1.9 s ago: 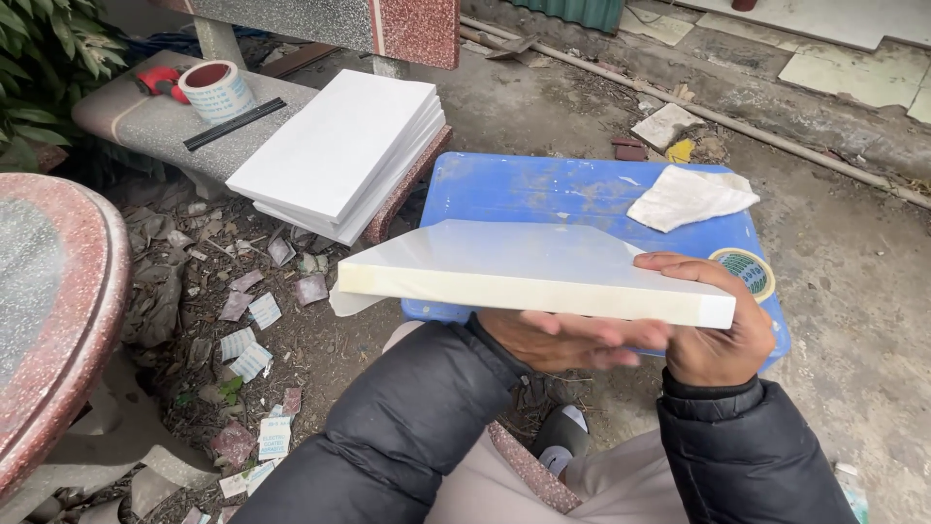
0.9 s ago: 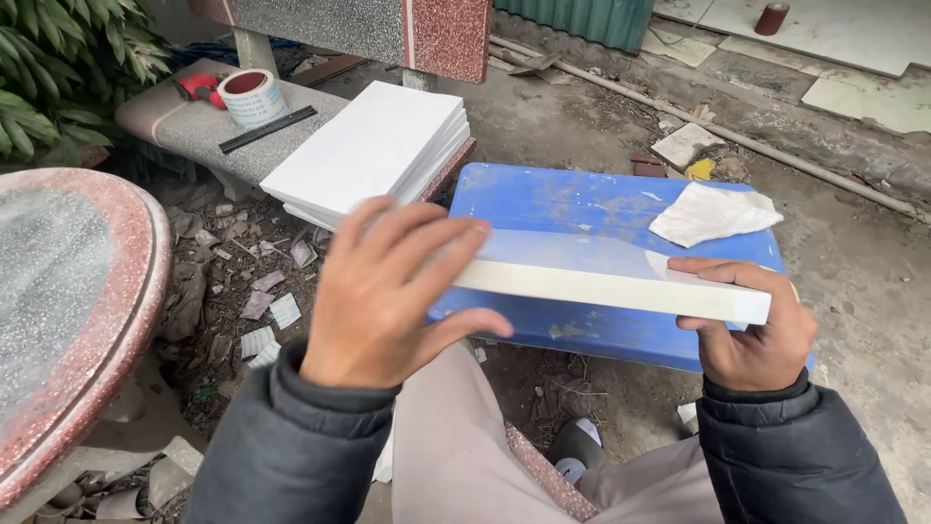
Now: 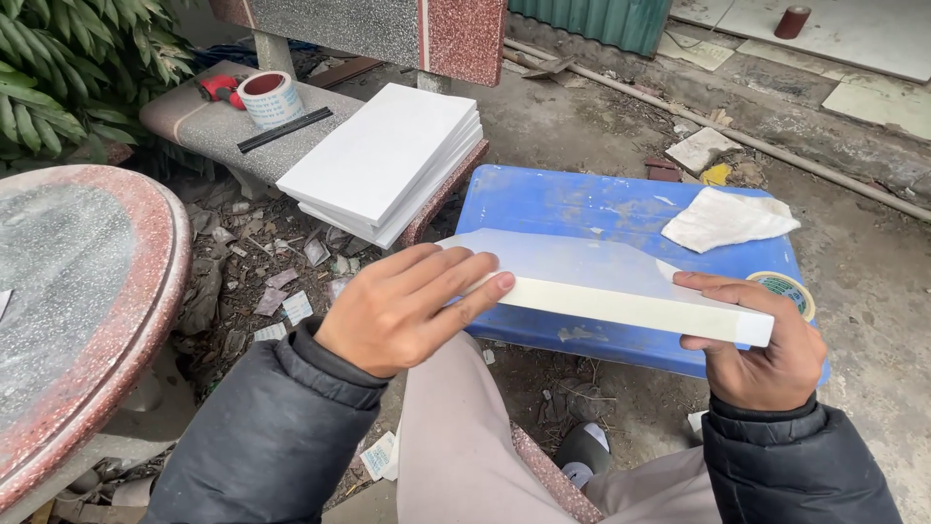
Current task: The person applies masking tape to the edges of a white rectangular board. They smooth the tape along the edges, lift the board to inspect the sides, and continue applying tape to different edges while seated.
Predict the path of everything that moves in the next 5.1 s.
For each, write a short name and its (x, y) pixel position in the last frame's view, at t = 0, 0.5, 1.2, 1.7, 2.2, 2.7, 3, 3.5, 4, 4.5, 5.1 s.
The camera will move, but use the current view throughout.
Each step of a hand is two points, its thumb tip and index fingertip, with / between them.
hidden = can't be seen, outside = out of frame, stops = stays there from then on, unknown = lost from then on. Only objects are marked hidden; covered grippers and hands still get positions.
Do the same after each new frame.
left hand: (478, 291)/(503, 274) (612, 294)/(614, 277) (432, 280)/(399, 242) (392, 280)/(404, 280) (412, 273)/(411, 246) (406, 284)/(425, 274) (404, 281)/(410, 279) (395, 309)/(383, 293) (419, 311)/(387, 283) (415, 310)/(406, 311) (414, 320)/(404, 309)
right hand: (684, 321)/(712, 298) (696, 316)/(718, 298) (702, 325)/(726, 291) (698, 329)/(727, 299) (705, 336)/(737, 302) (697, 346)/(729, 315) (698, 345)/(728, 313) (701, 340)/(729, 315) (699, 342)/(730, 316) (702, 330)/(726, 320) (704, 340)/(729, 314)

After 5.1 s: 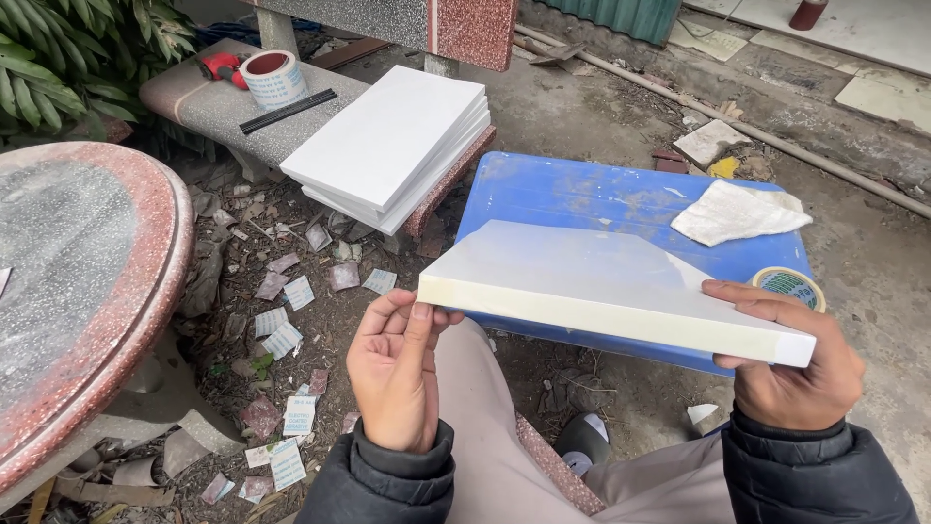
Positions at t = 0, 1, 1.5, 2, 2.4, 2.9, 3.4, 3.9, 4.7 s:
white board with taped edges: (598, 284) (595, 285) (597, 286) (596, 292) (597, 290) (593, 287) (613, 282) (599, 280) (613, 259)
left hand: (423, 309)/(412, 298) (429, 308)/(426, 269) (414, 287)/(443, 265) (425, 300)/(439, 288) (438, 357)/(453, 282) (434, 323)/(445, 275) (528, 291)/(521, 293) (473, 289)/(440, 246) (438, 248)/(437, 206)
right hand: (718, 337)/(745, 311) (714, 351)/(746, 314) (714, 348)/(743, 315) (712, 384)/(736, 323) (707, 384)/(732, 328) (704, 378)/(731, 321) (715, 356)/(743, 313) (723, 345)/(744, 306) (730, 321)/(753, 279)

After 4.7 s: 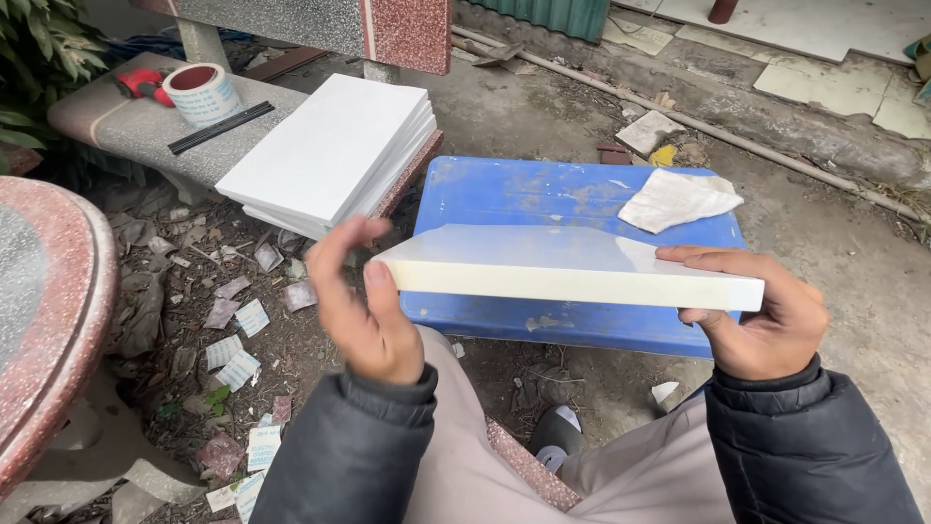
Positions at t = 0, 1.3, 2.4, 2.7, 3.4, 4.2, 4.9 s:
white board with taped edges: (560, 262) (569, 270) (490, 292) (452, 308) (538, 333) (540, 317) (558, 290)
cream masking tape roll: (729, 275) (729, 275) (729, 275) (729, 275) (729, 275) (721, 280) (653, 250)
left hand: (379, 269)/(376, 224) (606, 356)/(582, 333) (542, 329)/(566, 329) (443, 366)/(479, 361) (388, 391)/(386, 383) (378, 359)/(386, 336) (636, 316)/(580, 221)
right hand: (678, 311)/(694, 268) (660, 367)/(682, 308) (642, 251)/(603, 274) (592, 246)/(559, 245) (637, 363)/(623, 331) (753, 305)/(754, 285) (658, 305)/(666, 277)

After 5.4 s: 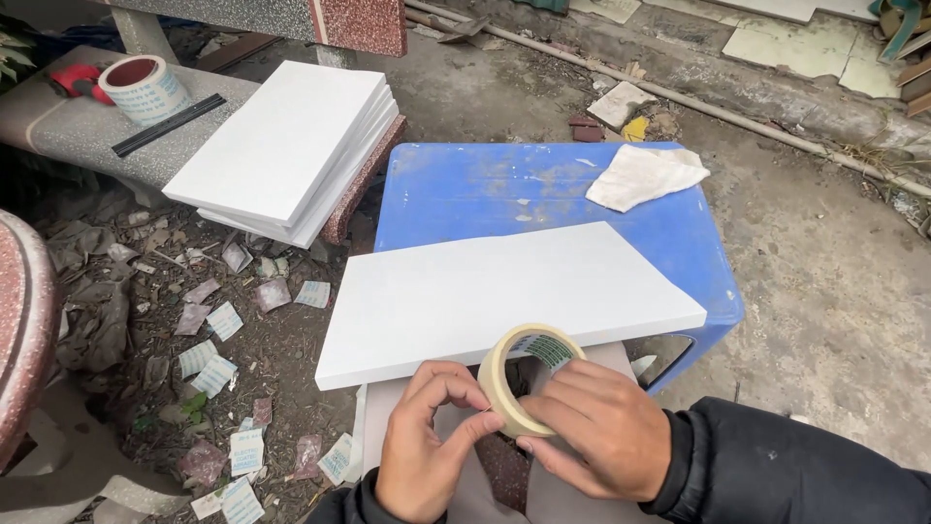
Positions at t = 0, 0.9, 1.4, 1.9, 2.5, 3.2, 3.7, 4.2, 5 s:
cream masking tape roll: (532, 378) (568, 349) (619, 314) (726, 257) (806, 288) (741, 272) (743, 240) (779, 175) (684, 258)
strip of masking tape: hidden (492, 354) (450, 326) (506, 328) (647, 322) (644, 322) (644, 312) (370, 338) (330, 442)
left hand: (500, 411)/(485, 406) (445, 333)/(442, 332) (307, 314)/(299, 313) (377, 344)/(345, 314) (708, 379)/(661, 241) (658, 306)/(652, 269) (665, 269)/(665, 266) (325, 225)/(280, 178) (295, 435)/(189, 433)
right hand: (519, 437)/(521, 411) (544, 379)/(567, 355) (594, 316)/(640, 324) (656, 304)/(718, 292) (708, 347)/(787, 338) (673, 304)/(747, 311) (681, 260)/(732, 276) (758, 182)/(784, 189) (390, 468)/(385, 444)

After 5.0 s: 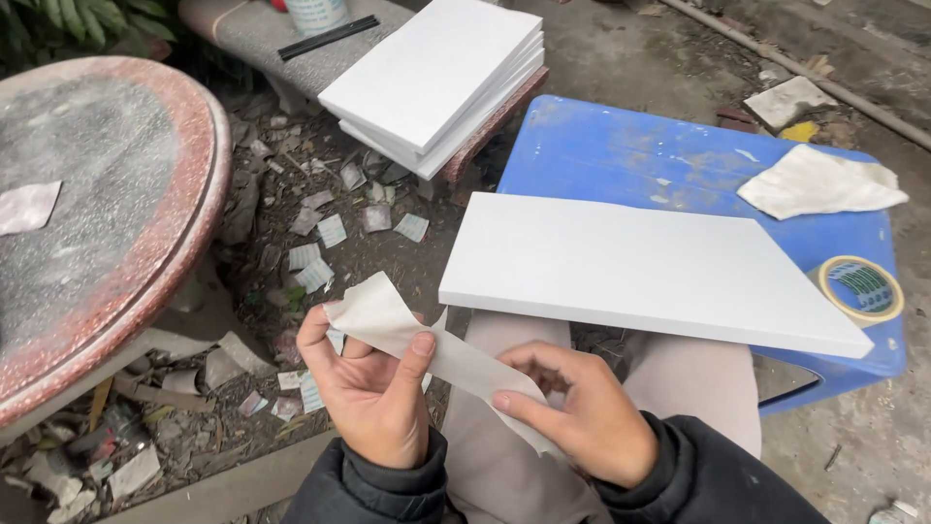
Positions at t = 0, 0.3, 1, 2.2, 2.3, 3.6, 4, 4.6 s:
strip of masking tape: (451, 357) (466, 377) (490, 365) (432, 358) (430, 359) (501, 384) (465, 363) (465, 365)
left hand: (427, 340)/(340, 310) (408, 335)/(370, 310) (415, 301)/(422, 295) (443, 277)/(450, 279) (448, 277)/(452, 278) (480, 294)/(481, 289) (478, 284)/(480, 276) (480, 286)/(480, 276)
right hand: (497, 398)/(494, 376) (522, 414)/(519, 408) (533, 399)/(536, 398) (412, 416)/(428, 428) (404, 419)/(419, 429) (544, 487)/(558, 443) (451, 417)/(463, 437) (450, 413)/(460, 442)

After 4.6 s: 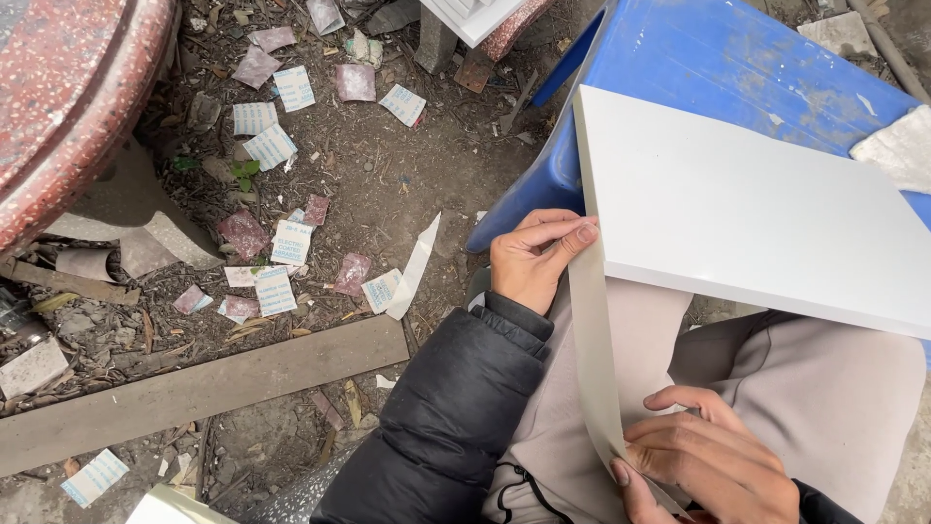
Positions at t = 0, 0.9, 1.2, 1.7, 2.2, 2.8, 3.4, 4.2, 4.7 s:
right hand: (616, 438)/(630, 478) (618, 442)/(634, 481) (617, 443)/(637, 481) (622, 442)/(645, 486) stops

